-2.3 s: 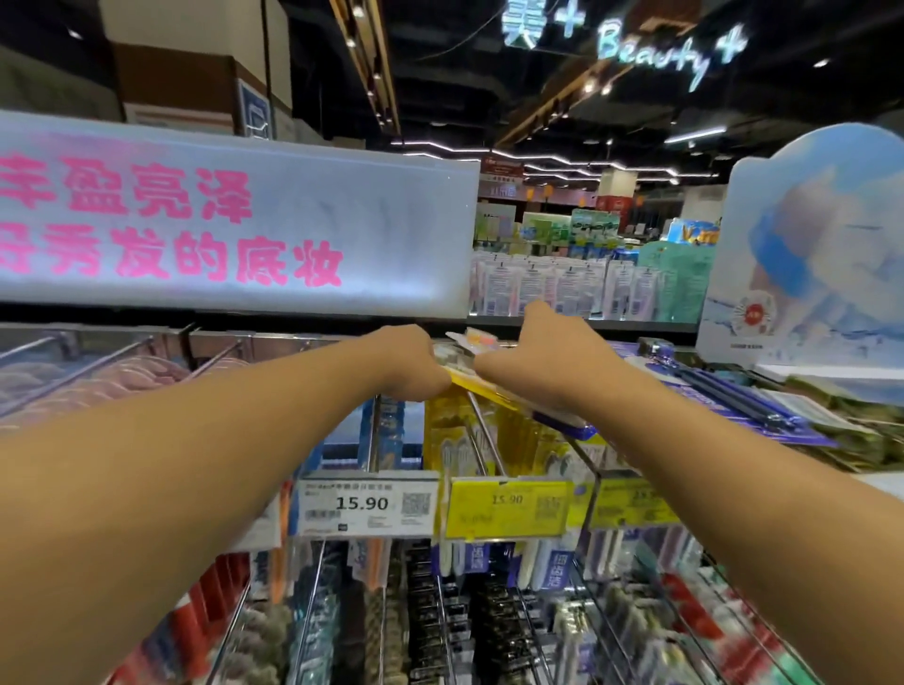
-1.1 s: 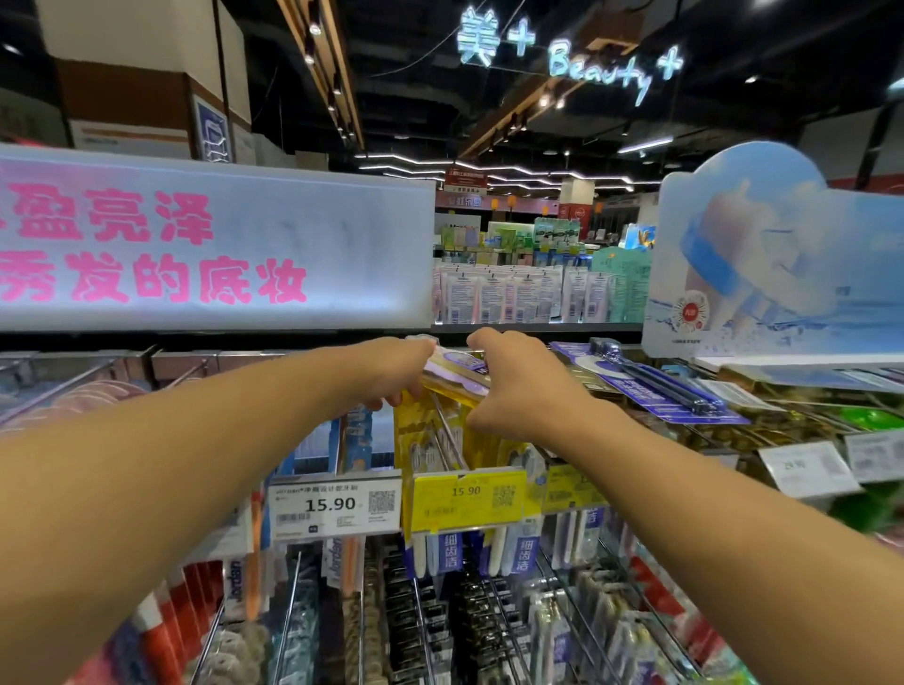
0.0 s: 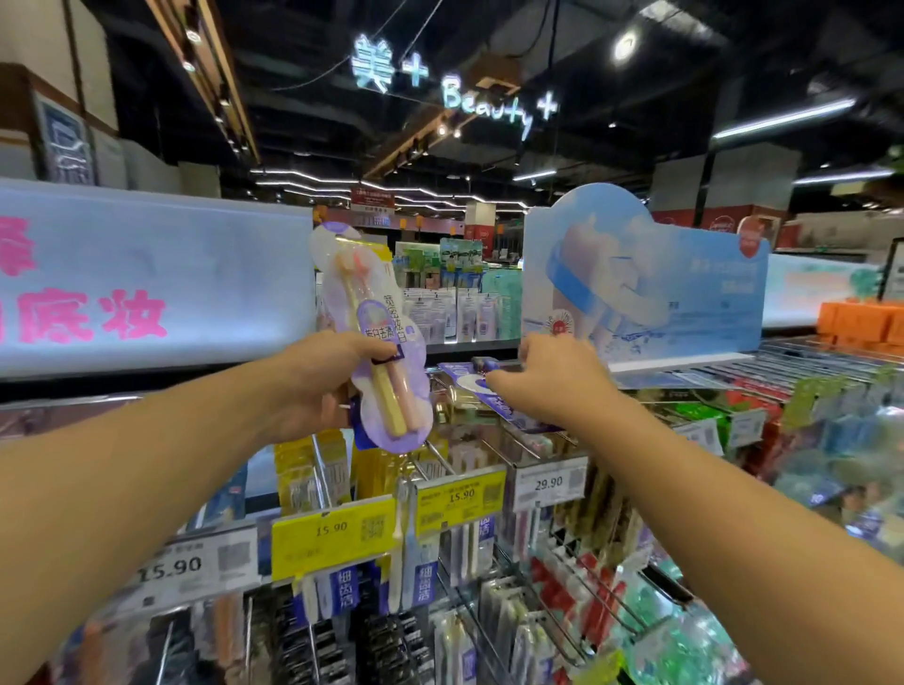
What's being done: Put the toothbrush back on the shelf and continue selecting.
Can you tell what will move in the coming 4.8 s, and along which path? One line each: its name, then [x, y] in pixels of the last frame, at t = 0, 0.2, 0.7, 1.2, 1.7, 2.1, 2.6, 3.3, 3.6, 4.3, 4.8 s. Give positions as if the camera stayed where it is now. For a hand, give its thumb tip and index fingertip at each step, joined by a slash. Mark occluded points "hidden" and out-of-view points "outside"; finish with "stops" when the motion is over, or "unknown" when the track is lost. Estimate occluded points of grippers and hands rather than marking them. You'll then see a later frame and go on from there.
blue Canban toothbrush twin pack: [483, 388] [481, 384] [486, 381] [450, 294] [395, 295] [397, 293] [465, 288] [371, 509] hidden hidden hidden
lilac cloud-shaped toothbrush twin pack: [374, 339] [375, 338] [372, 346] [388, 328] [341, 230] [339, 219] [382, 194] hidden hidden hidden hidden
left hand: [397, 356]/[401, 357] [397, 354]/[399, 356] [394, 359]/[397, 364] [399, 327]/[376, 303] [381, 277]/[436, 297] [439, 318]/[404, 285] [471, 313]/[446, 271] [312, 394]/[343, 367] outside unknown
right hand: [490, 375]/[525, 383] [479, 400]/[525, 404] [492, 420]/[518, 384] [433, 348]/[455, 309] [395, 343]/[415, 290] [386, 359]/[432, 298] [473, 303]/[479, 268] [422, 428]/[405, 383] outside unknown

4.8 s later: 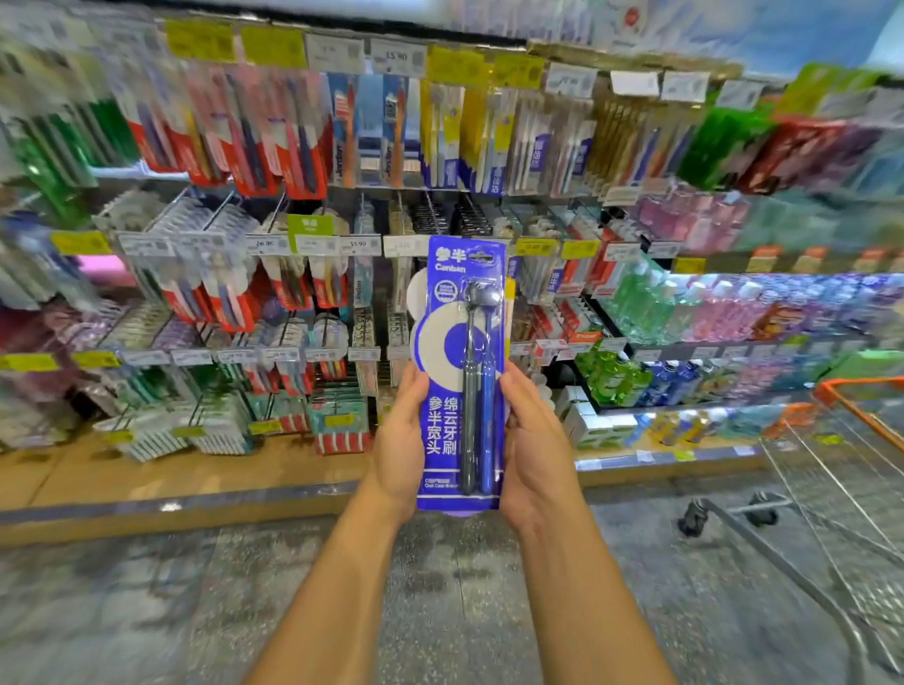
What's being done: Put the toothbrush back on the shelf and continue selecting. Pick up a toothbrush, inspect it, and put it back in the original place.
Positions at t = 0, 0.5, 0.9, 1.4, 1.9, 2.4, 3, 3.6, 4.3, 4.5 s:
blue Canban toothbrush twin pack: [462, 374] [588, 387] [487, 397] [75, 370] outside outside outside outside outside outside
lilac cloud-shaped toothbrush twin pack: [417, 297] [515, 295] [410, 307] outside outside outside outside outside outside outside
left hand: [438, 375]/[458, 352] [543, 389]/[557, 362] [449, 401]/[457, 374] [50, 370]/[125, 352] outside outside outside outside outside outside
right hand: [494, 381]/[482, 363] [600, 387]/[575, 372] [509, 391]/[489, 376] [167, 354]/[171, 348] outside outside outside outside outside outside

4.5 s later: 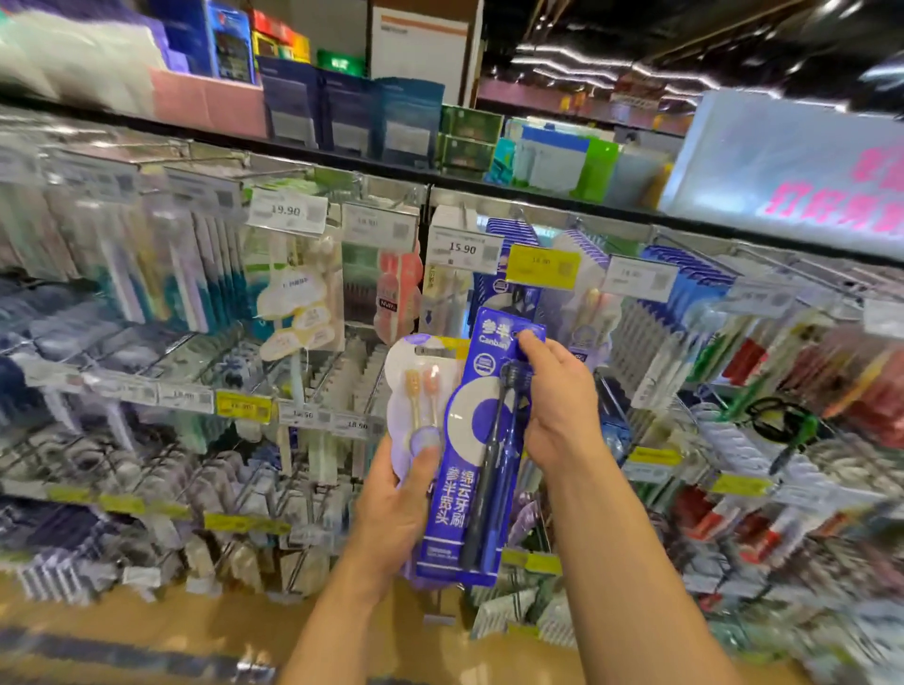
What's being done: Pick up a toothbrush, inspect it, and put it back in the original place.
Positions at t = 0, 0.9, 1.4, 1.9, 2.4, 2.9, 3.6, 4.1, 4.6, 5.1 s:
blue Canban toothbrush twin pack: [482, 446] [502, 355] [503, 338] [507, 338] [505, 347] [509, 349] [512, 322] stops
lilac cloud-shaped toothbrush twin pack: [421, 438] [415, 395] [432, 390] [441, 393] [444, 393] [451, 398] [483, 447] [547, 492] [574, 448] [603, 398]
yellow and blue toothbrush twin pack: [455, 349] [451, 320] [465, 318] [476, 323] [478, 329] [484, 329] [525, 365] [587, 406] [538, 446] [538, 402]
left hand: [445, 438]/[441, 417] [417, 375]/[420, 355] [435, 374]/[434, 351] [445, 378]/[444, 357] [448, 379]/[446, 357] [455, 378]/[453, 359] [495, 428]/[492, 418] [549, 508]/[541, 475] [581, 472]/[565, 434] [543, 409]/[542, 382]
right hand: [517, 334]/[511, 344] [534, 293]/[528, 297] [534, 277]/[539, 273] [541, 278]/[533, 277] [547, 280]/[547, 279] [549, 290]/[548, 297] [495, 390]/[497, 399] [573, 421]/[571, 428] [586, 355]/[586, 352] [626, 319]/[629, 314]

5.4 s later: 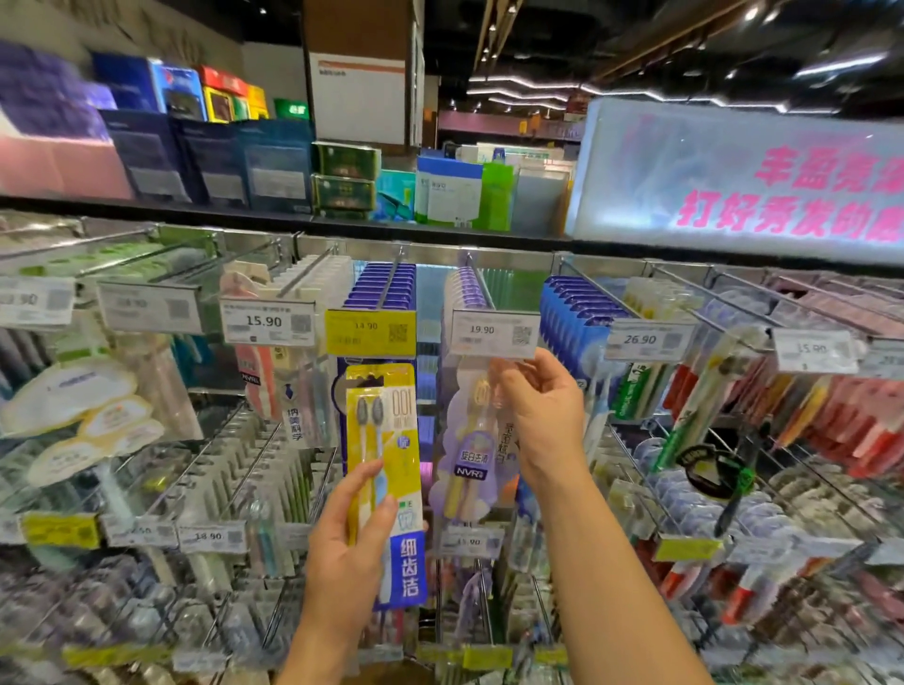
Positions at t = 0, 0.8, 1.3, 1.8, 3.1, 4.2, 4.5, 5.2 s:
lilac cloud-shaped toothbrush twin pack: [477, 441] [477, 416] [474, 420] [478, 397] [478, 397] [478, 397] hidden hidden
yellow and blue toothbrush twin pack: [386, 484] [409, 469] [416, 473] [420, 490] [430, 634] outside hidden outside
left hand: [389, 498]/[386, 464] [412, 488]/[409, 449] [397, 485]/[412, 439] [407, 498]/[421, 473] [383, 652]/[459, 636] outside unknown
right hand: [494, 360]/[498, 348] [487, 345]/[485, 326] [488, 332]/[490, 328] [510, 367]/[508, 367] [477, 615]/[425, 612] outside unknown

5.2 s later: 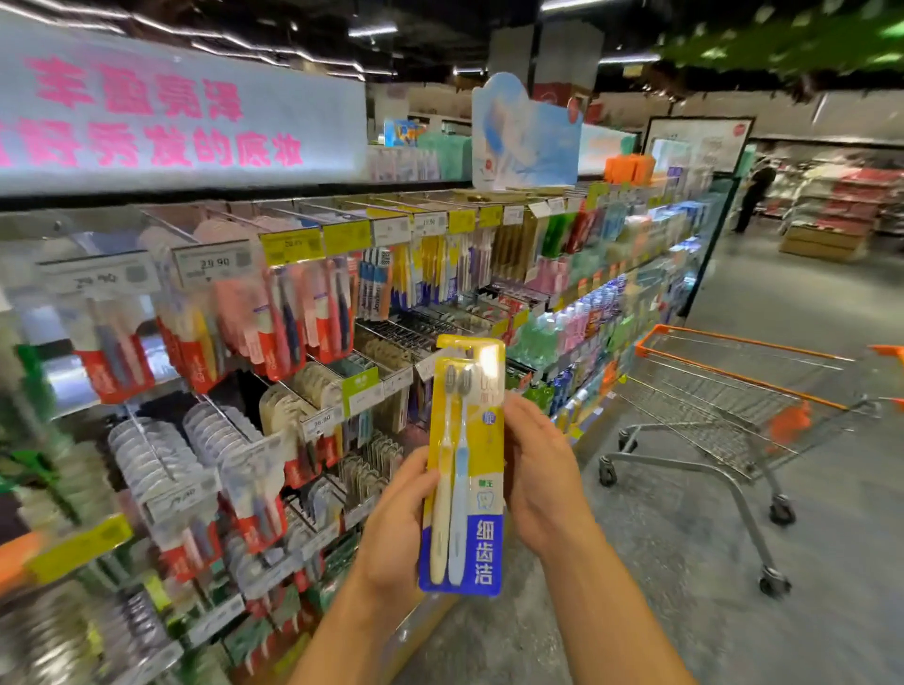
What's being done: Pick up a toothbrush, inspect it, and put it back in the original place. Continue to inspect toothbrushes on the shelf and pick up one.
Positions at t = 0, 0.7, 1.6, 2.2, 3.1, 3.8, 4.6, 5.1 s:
yellow and blue toothbrush twin pack: [465, 465] [450, 361] [563, 313] [527, 306] [448, 271] [459, 251] [442, 260] [438, 262]
left hand: [441, 463]/[474, 455] [432, 369]/[455, 361] [545, 310]/[551, 301] [511, 303]/[516, 292] [436, 279]/[438, 274] [441, 269]/[443, 268] [420, 264]/[426, 263] unknown
right hand: [498, 404]/[479, 399] [468, 289]/[463, 285] [557, 254]/[555, 253] [504, 265]/[500, 263] [439, 244]/[438, 241] [449, 239]/[452, 225] [426, 228]/[432, 224] unknown

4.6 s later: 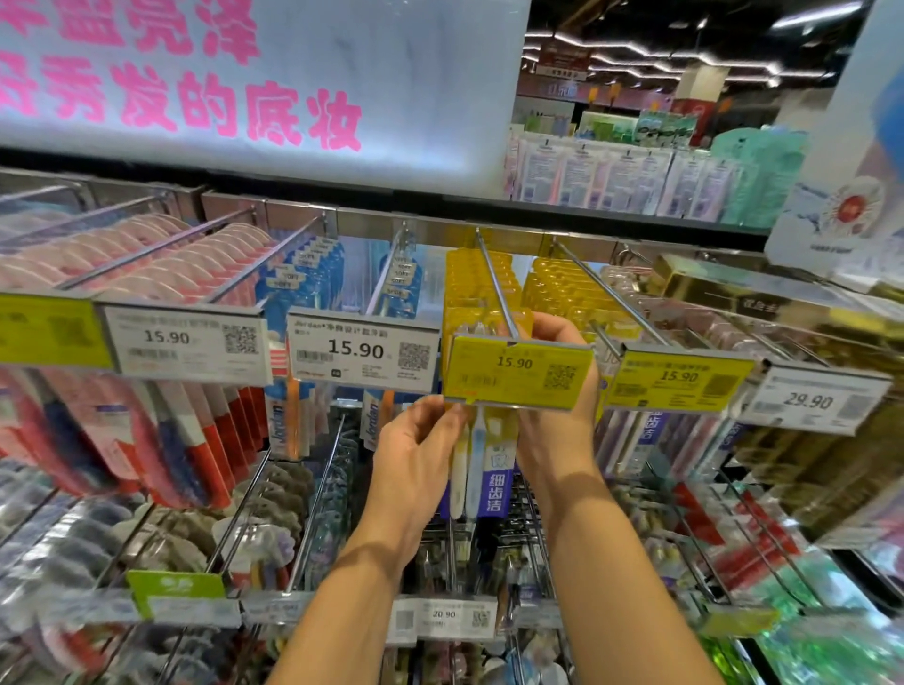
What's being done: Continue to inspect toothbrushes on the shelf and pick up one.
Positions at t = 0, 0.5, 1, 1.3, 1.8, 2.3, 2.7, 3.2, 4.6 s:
yellow and blue toothbrush twin pack: [482, 431] [481, 427] [481, 424] [477, 411] [496, 408] stops
gold toothbrush pack with white label: hidden hidden hidden hidden hidden hidden hidden [882, 302] outside
gold toothbrush pack with white label: [777, 297] [777, 297] [777, 297] [777, 297] hidden hidden hidden outside outside

